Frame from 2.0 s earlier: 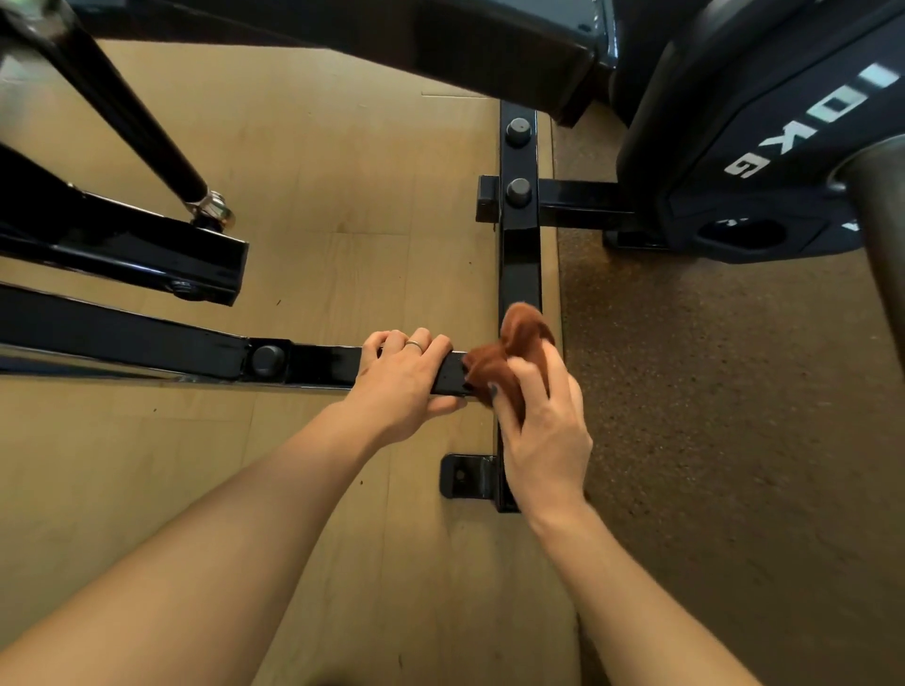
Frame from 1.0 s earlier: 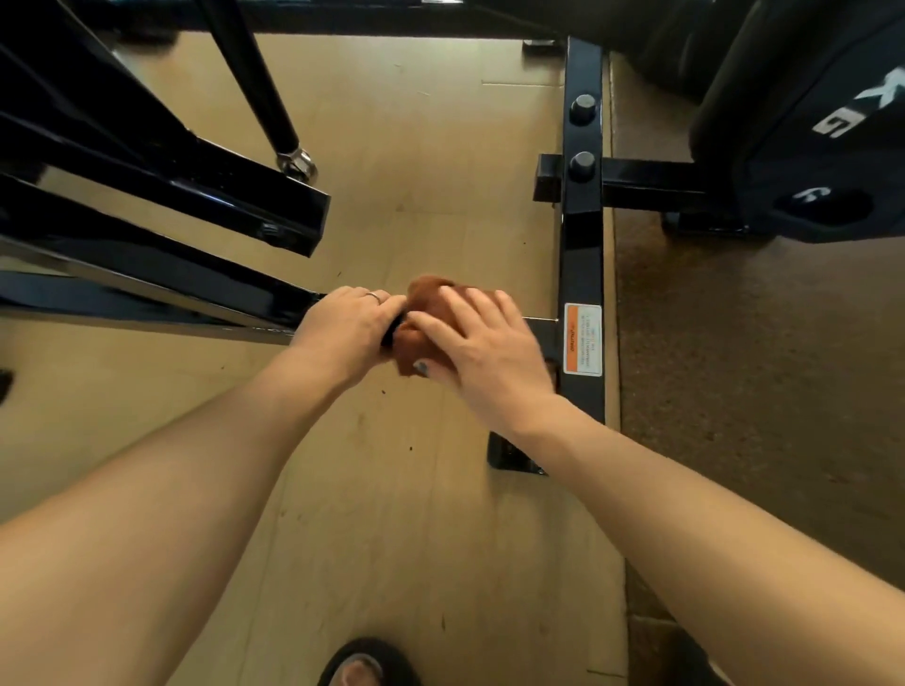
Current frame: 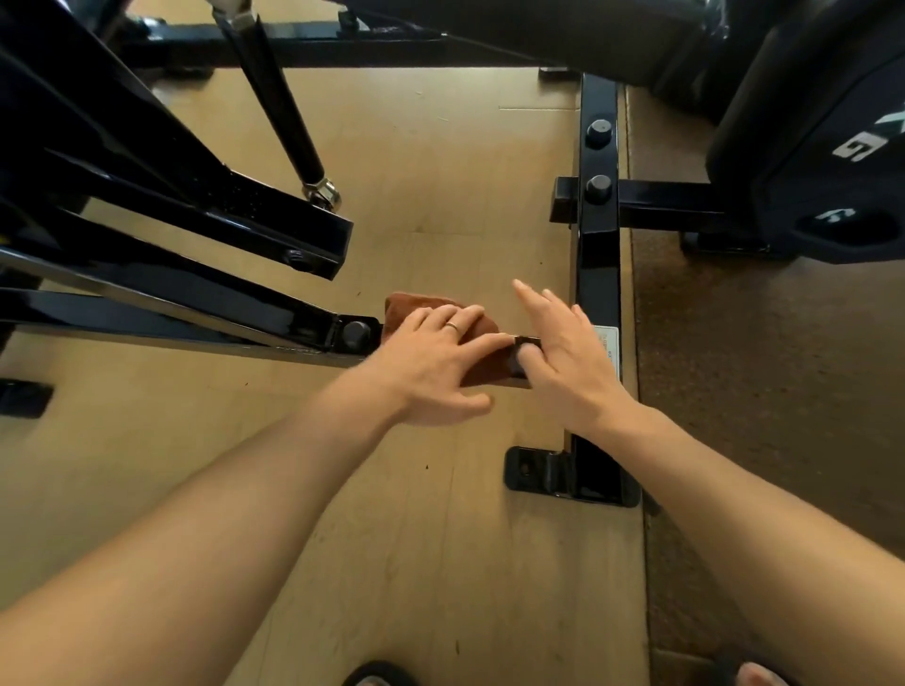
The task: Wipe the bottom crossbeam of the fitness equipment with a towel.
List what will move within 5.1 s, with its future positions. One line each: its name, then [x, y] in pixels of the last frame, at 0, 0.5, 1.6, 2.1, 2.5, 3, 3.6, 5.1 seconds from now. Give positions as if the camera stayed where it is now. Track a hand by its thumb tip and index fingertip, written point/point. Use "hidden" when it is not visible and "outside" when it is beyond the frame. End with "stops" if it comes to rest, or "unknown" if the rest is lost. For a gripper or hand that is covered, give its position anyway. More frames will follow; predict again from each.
brown towel: [441, 334] [393, 341] [289, 340] [178, 292] [270, 311] [230, 290] [237, 205] [215, 214]
left hand: [492, 389]/[509, 323] [385, 383]/[403, 333] [287, 338]/[294, 287] [141, 264]/[120, 212] [323, 375]/[337, 342] [310, 337]/[308, 303] [212, 122]/[167, 73] outside
right hand: [511, 346]/[514, 286] [506, 332]/[510, 341] [499, 350]/[507, 338] [496, 339]/[513, 345] [499, 345]/[512, 336] [500, 351]/[510, 338] [507, 363]/[509, 355] [230, 233]/[222, 161]

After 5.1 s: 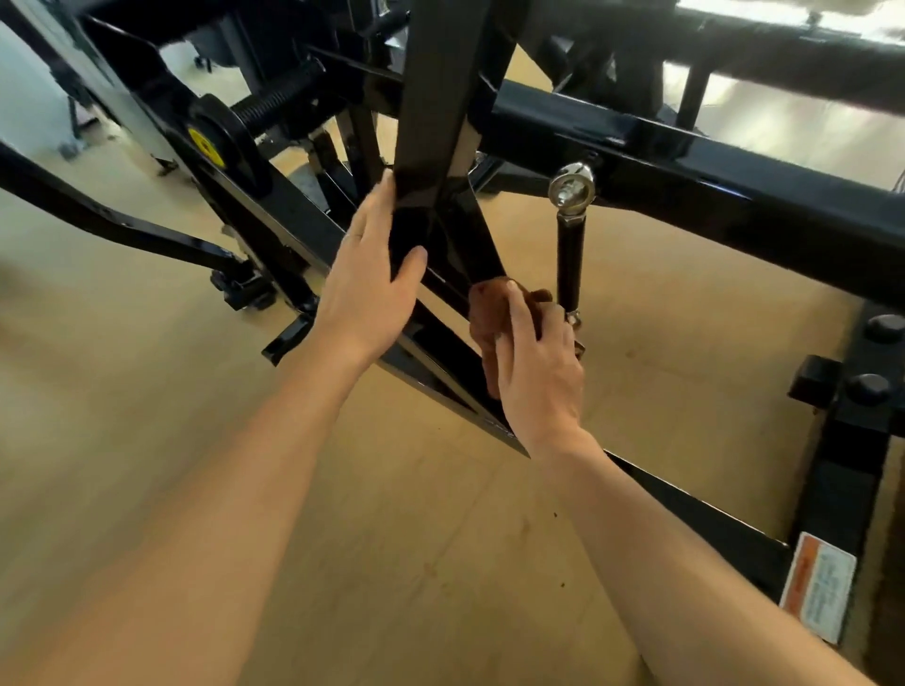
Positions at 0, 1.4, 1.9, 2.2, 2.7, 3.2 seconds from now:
brown towel: [495, 320] [482, 294] [514, 330] [447, 280] [424, 199] [399, 212]
left hand: [422, 245]/[387, 166] [444, 293]/[389, 174] [463, 290]/[396, 176] [436, 219]/[409, 134] [418, 188]/[419, 144] [401, 167]/[420, 144]
right hand: [499, 335]/[514, 287] [496, 285]/[504, 247] [519, 316]/[529, 294] [461, 217]/[458, 198] [483, 112]/[509, 105] [417, 120]/[479, 134]

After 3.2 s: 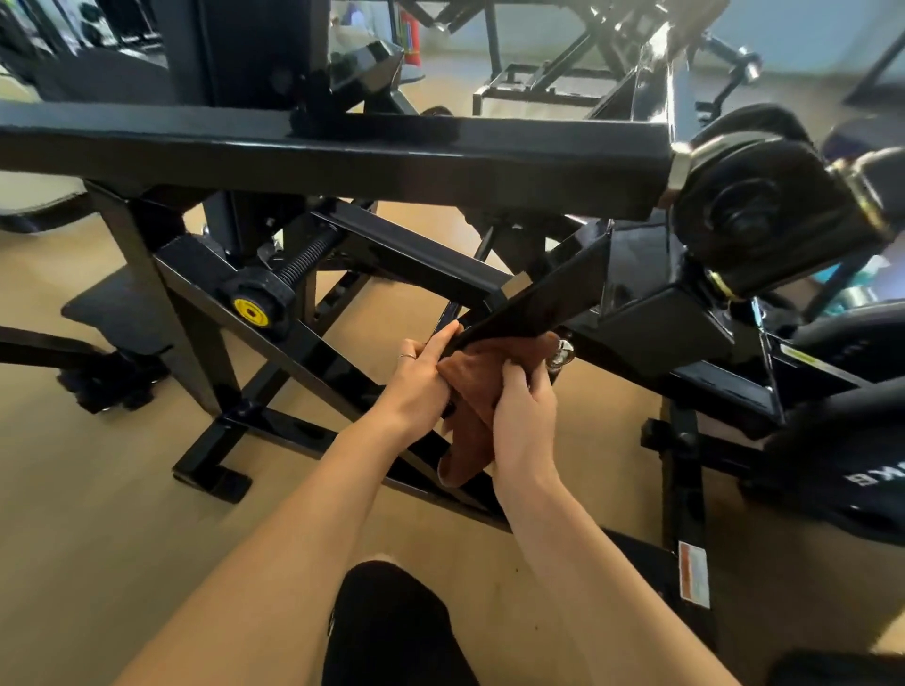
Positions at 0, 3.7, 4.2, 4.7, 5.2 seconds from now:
brown towel: [481, 389] [423, 161] [580, 175] [285, 165] [240, 171]
left hand: [457, 344]/[455, 319] [416, 37]/[357, 78] [596, 225]/[601, 71] [290, 213]/[302, 53] [273, 180]/[234, 57]

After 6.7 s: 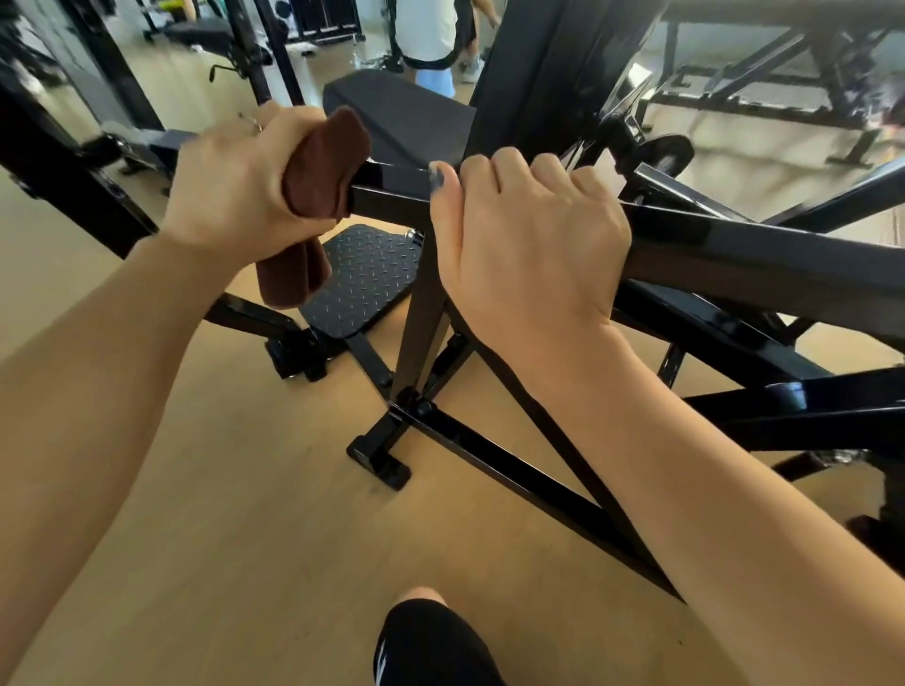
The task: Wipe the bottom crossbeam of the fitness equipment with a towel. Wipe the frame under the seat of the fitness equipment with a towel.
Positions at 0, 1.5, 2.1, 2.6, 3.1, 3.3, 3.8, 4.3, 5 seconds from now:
brown towel: [317, 187] [841, 246] [707, 249] [698, 333] [599, 440] [608, 448] [593, 466] [646, 473] [557, 397]
left hand: [343, 200]/[320, 128] [825, 260]/[825, 191] [740, 248]/[698, 187] [674, 304]/[700, 287] [569, 429]/[580, 407] [578, 448]/[592, 429] [570, 460]/[588, 437] [649, 474]/[649, 429] [541, 393]/[566, 346]
right hand: [455, 158]/[492, 198] outside outside outside [632, 463]/[643, 433] [645, 462]/[642, 435] [668, 463]/[645, 437] [708, 479]/[670, 450] [619, 415]/[612, 384]

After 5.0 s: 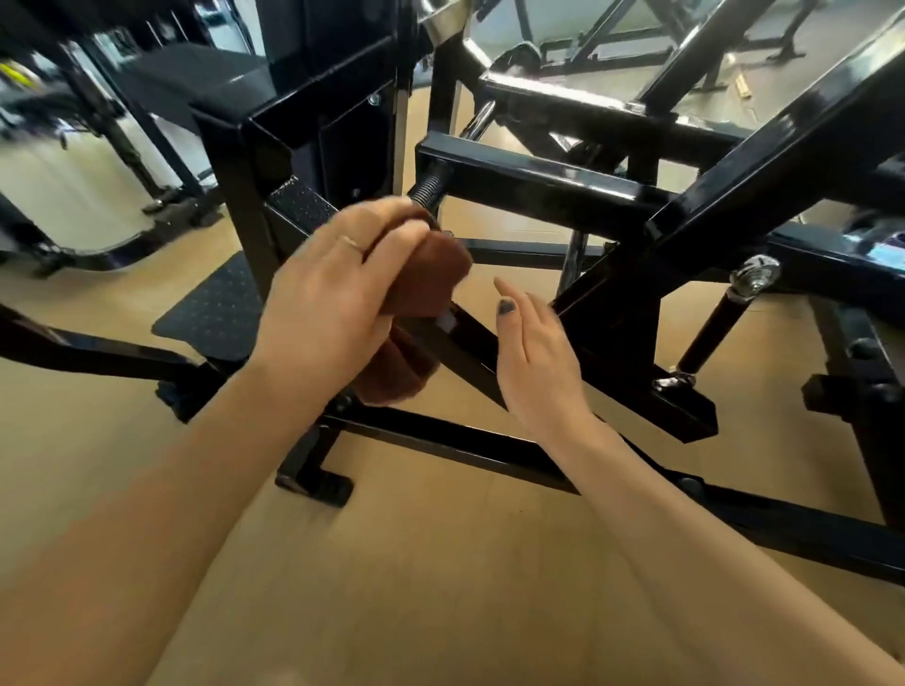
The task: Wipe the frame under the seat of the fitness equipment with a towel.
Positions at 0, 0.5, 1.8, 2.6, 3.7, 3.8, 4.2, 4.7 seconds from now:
brown towel: [417, 290] [431, 284] [329, 263] [337, 270] [546, 482] [520, 464] [518, 467] [533, 478]
left hand: [397, 291]/[405, 219] [445, 311]/[440, 252] [340, 181]/[327, 173] [339, 201]/[330, 180] [547, 438]/[543, 444] [568, 458]/[566, 459] [520, 435]/[527, 437] [551, 451]/[542, 457]
right hand: [506, 300]/[496, 275] [515, 255]/[489, 256] [466, 282]/[442, 302] [465, 285]/[445, 304] [615, 442]/[611, 420] [609, 442]/[611, 418] [612, 445]/[610, 421] [619, 445]/[616, 421]

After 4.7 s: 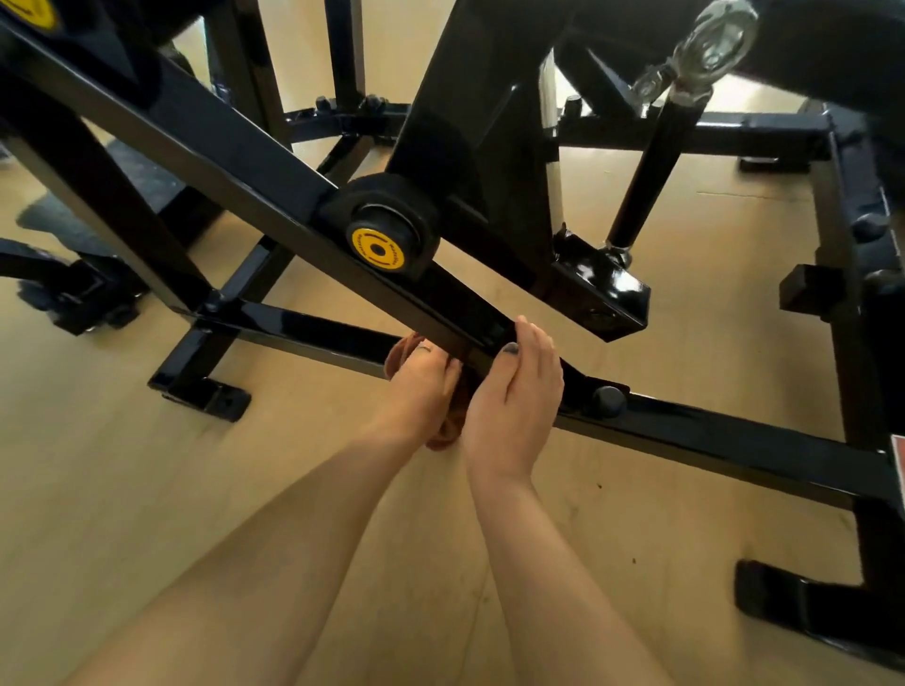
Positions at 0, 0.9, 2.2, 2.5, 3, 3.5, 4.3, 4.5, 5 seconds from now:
brown towel: [431, 389] [396, 369] [262, 334] [271, 337] [365, 393] [441, 388] [435, 299] [483, 327] [470, 341]
left hand: [451, 357]/[446, 365] [414, 365]/[435, 342] [257, 301]/[270, 291] [282, 331]/[290, 307] [374, 311]/[383, 319] [368, 272]/[364, 272] [379, 263]/[397, 254] [388, 275]/[390, 248] [396, 269]/[387, 245]
right hand: [517, 345]/[522, 316] [495, 347]/[537, 322] [400, 415]/[414, 334] [390, 414]/[411, 335] [378, 366]/[372, 359] [499, 344]/[490, 336] [455, 293]/[456, 276] [505, 324]/[522, 311] [495, 341]/[514, 312]

